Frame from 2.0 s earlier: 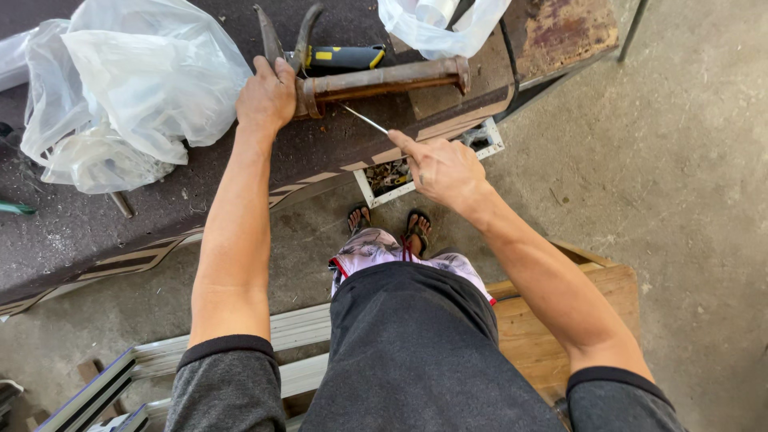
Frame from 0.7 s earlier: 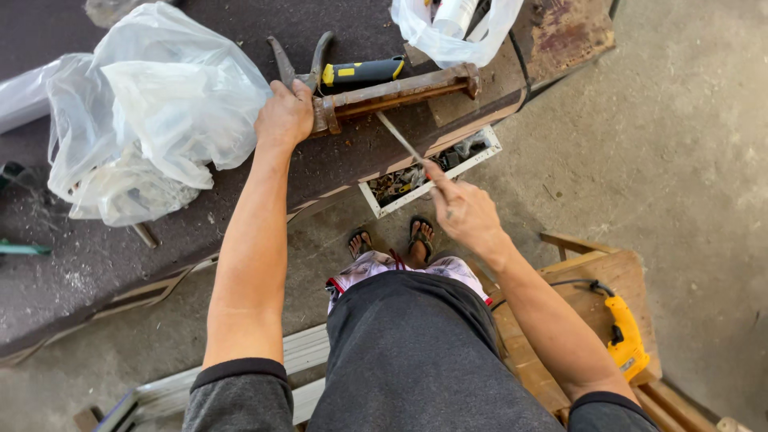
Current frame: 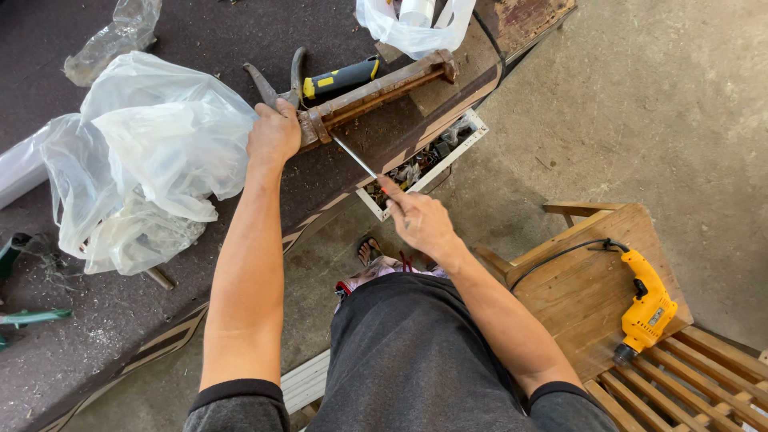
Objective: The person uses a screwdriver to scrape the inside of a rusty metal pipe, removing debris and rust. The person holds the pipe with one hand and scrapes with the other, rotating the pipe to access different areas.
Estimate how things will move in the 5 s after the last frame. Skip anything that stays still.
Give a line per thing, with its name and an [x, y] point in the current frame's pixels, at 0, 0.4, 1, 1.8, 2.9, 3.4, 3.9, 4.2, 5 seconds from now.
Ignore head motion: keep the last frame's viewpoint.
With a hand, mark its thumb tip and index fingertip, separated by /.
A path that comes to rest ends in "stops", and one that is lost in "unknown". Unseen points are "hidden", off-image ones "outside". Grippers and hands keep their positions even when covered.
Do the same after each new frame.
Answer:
rusty metal caulking gun: [358, 102] [356, 102] [357, 101] [358, 103] [358, 104] [357, 103] [357, 104] [354, 104] [340, 139]
orange and black screwdriver: [370, 172] [367, 176] [391, 171] [364, 182] [371, 174] [391, 168] [378, 174] [399, 170] [398, 198]
left hand: [285, 87]/[267, 108] [284, 86]/[268, 107] [285, 88]/[267, 108] [284, 88]/[266, 107] [285, 90]/[266, 109] [286, 90]/[266, 109] [285, 90]/[266, 109] [284, 90]/[266, 109] [270, 150]/[257, 156]
right hand: [388, 201]/[377, 169] [380, 205]/[372, 172] [401, 203]/[396, 168] [375, 215]/[369, 179] [394, 204]/[379, 174] [410, 201]/[399, 167] [392, 206]/[384, 172] [408, 208]/[403, 175] [415, 229]/[405, 197]

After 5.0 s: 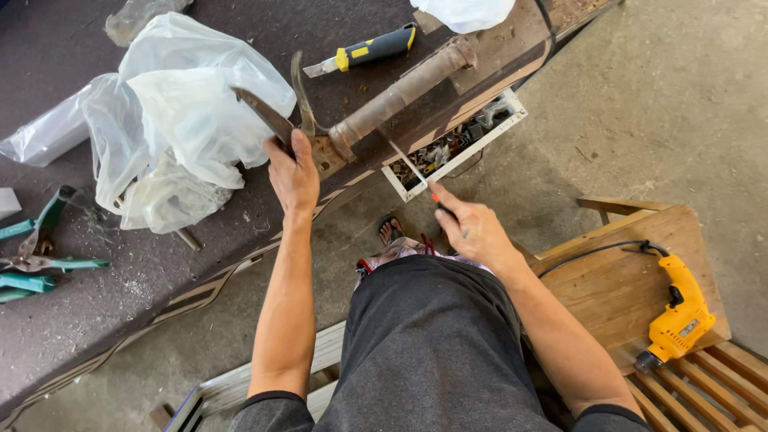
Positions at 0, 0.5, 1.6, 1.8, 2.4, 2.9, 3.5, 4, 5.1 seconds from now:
rusty metal caulking gun: [370, 116] [351, 129] [335, 125] [354, 128] [408, 129] [456, 125] [427, 163] [330, 251] [316, 356]
orange and black screwdriver: [424, 181] [387, 195] [460, 184] [469, 192] [695, 139] [582, 171] [547, 212] [481, 127] [388, 126]
left hand: [299, 123]/[286, 128] [291, 135]/[273, 140] [260, 166]/[278, 167] [279, 168]/[299, 164] [346, 158]/[316, 145] [414, 146]/[382, 124] [394, 190]/[365, 171] [305, 284]/[276, 284] [302, 382]/[288, 409]
right hand: [438, 215]/[431, 182] [406, 226]/[393, 196] [466, 220]/[472, 181] [471, 228]/[484, 190] [624, 203]/[701, 158] [536, 215]/[551, 196] [516, 216]/[535, 194] [483, 166]/[489, 129] [399, 168]/[382, 142]

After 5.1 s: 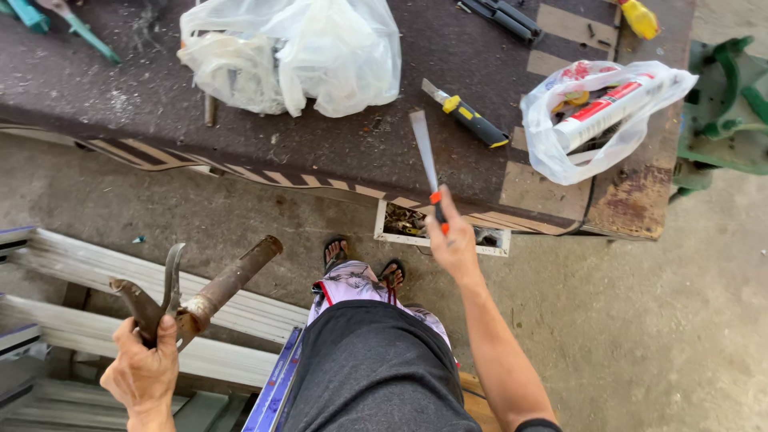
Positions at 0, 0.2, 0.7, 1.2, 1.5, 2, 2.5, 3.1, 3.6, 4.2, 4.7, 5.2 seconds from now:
rusty metal caulking gun: [206, 301] [202, 300] [202, 263] [201, 222] [374, 192] [481, 156] [481, 165] [515, 133] [491, 139] [396, 111] [408, 117] [435, 102]
orange and black screwdriver: [433, 186] [335, 240] [375, 228] [479, 243] [567, 369] [480, 300] [470, 294] [492, 214] [493, 180] [447, 132] [453, 128] [489, 204]
right hand: [413, 220]/[419, 192] [379, 254]/[369, 227] [399, 258]/[396, 226] [465, 277]/[473, 264] [546, 356]/[555, 357] [438, 314]/[473, 302] [424, 308]/[453, 295] [437, 231]/[470, 216] [433, 194]/[477, 181] [411, 163]/[441, 134] [418, 163]/[445, 133] [455, 219]/[476, 208]

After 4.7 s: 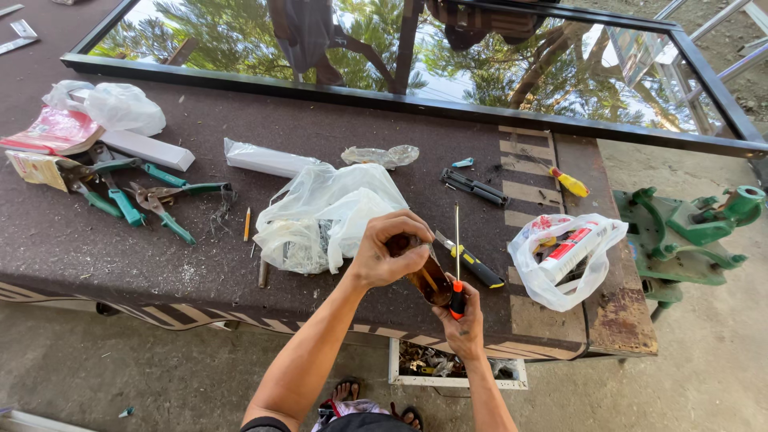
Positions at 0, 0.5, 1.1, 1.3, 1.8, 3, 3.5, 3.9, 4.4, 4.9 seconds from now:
rusty metal caulking gun: [426, 274] [454, 268] [446, 258] [439, 245] [441, 260] [484, 256] [484, 251] [455, 245] [452, 244] [457, 239]
orange and black screwdriver: [457, 276] [499, 337] [485, 376] [485, 377] [495, 394] [506, 340] [487, 336] [469, 326] [439, 329] [447, 330]
left hand: [422, 251]/[428, 243] [470, 251]/[473, 235] [443, 226]/[456, 235] [430, 204]/[443, 216] [428, 243]/[444, 255] [517, 233]/[521, 243] [503, 205]/[513, 217] [455, 193]/[469, 203] [447, 191]/[461, 204] [454, 182]/[468, 198]
right hand: [432, 307]/[451, 280] [472, 355]/[488, 342] [459, 409]/[487, 387] [457, 418]/[489, 389] outside/[506, 414] [523, 385]/[518, 351] [495, 375]/[500, 349] [467, 397]/[473, 367] [424, 367]/[421, 371] [425, 377]/[424, 383]

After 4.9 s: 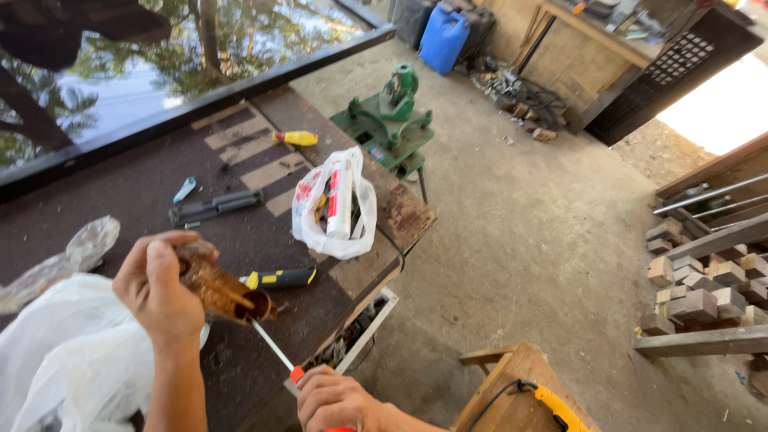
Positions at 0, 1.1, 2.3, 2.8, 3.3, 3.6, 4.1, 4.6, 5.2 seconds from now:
rusty metal caulking gun: [221, 288] [213, 299] [222, 270] stops
orange and black screwdriver: [293, 370] [295, 375] [281, 366] [290, 357] [317, 336] [321, 329] [310, 341] [305, 340] [324, 332]
left hand: [157, 240]/[193, 240] [156, 270]/[194, 262] [158, 218]/[194, 221] [163, 216]/[195, 218] [168, 214]/[198, 218] [171, 215]/[197, 221] [168, 211]/[198, 217] [170, 207]/[199, 218] [177, 206]/[202, 210]
right hand: outside outside [289, 423]/[298, 431] [307, 420]/[319, 418] [353, 384]/[361, 383] [361, 369]/[367, 370] [332, 390]/[346, 391] [333, 392]/[341, 388] [362, 372]/[365, 373]

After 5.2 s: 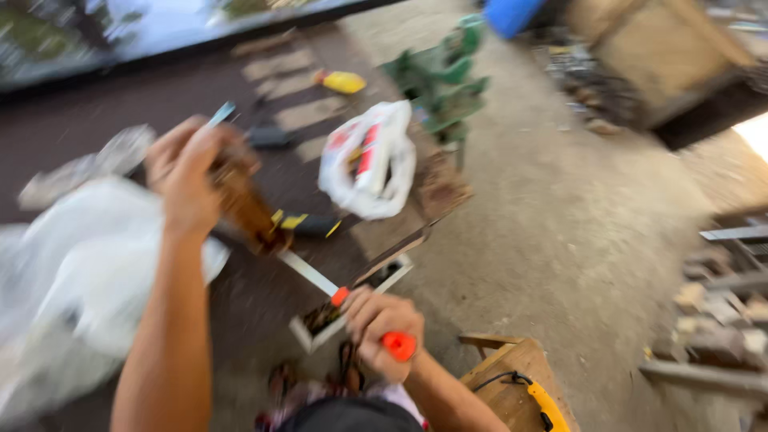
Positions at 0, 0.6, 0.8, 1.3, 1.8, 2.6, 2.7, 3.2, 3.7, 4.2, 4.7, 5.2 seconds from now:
rusty metal caulking gun: [246, 206] [244, 210] [247, 204] [252, 208] [244, 216] [204, 251] [202, 253] [199, 260] [209, 264] [205, 283] [201, 269] [219, 246]
orange and black screwdriver: [336, 292] [315, 289] [325, 292] [328, 281] [339, 262] [321, 258] [328, 259] [346, 275] [327, 312] [343, 281] [336, 263] [305, 233]
left hand: [209, 134]/[233, 143] [215, 139]/[245, 147] [220, 135]/[245, 142] [233, 127]/[256, 135] [219, 143]/[249, 152] [147, 218]/[189, 215] [140, 226]/[184, 223] [110, 260]/[164, 246] [96, 270]/[141, 251] [83, 296]/[136, 275] [132, 254]/[163, 242] [158, 218]/[190, 213]
right hand: [367, 339]/[370, 340] [350, 344]/[354, 341] [361, 340]/[363, 339] [363, 315]/[368, 317] [391, 280]/[391, 282] [387, 264]/[385, 266] [389, 261]/[386, 264] [413, 259]/[407, 269] [399, 332]/[378, 325] [390, 267]/[390, 270] [362, 260]/[375, 244] [266, 231]/[284, 221]

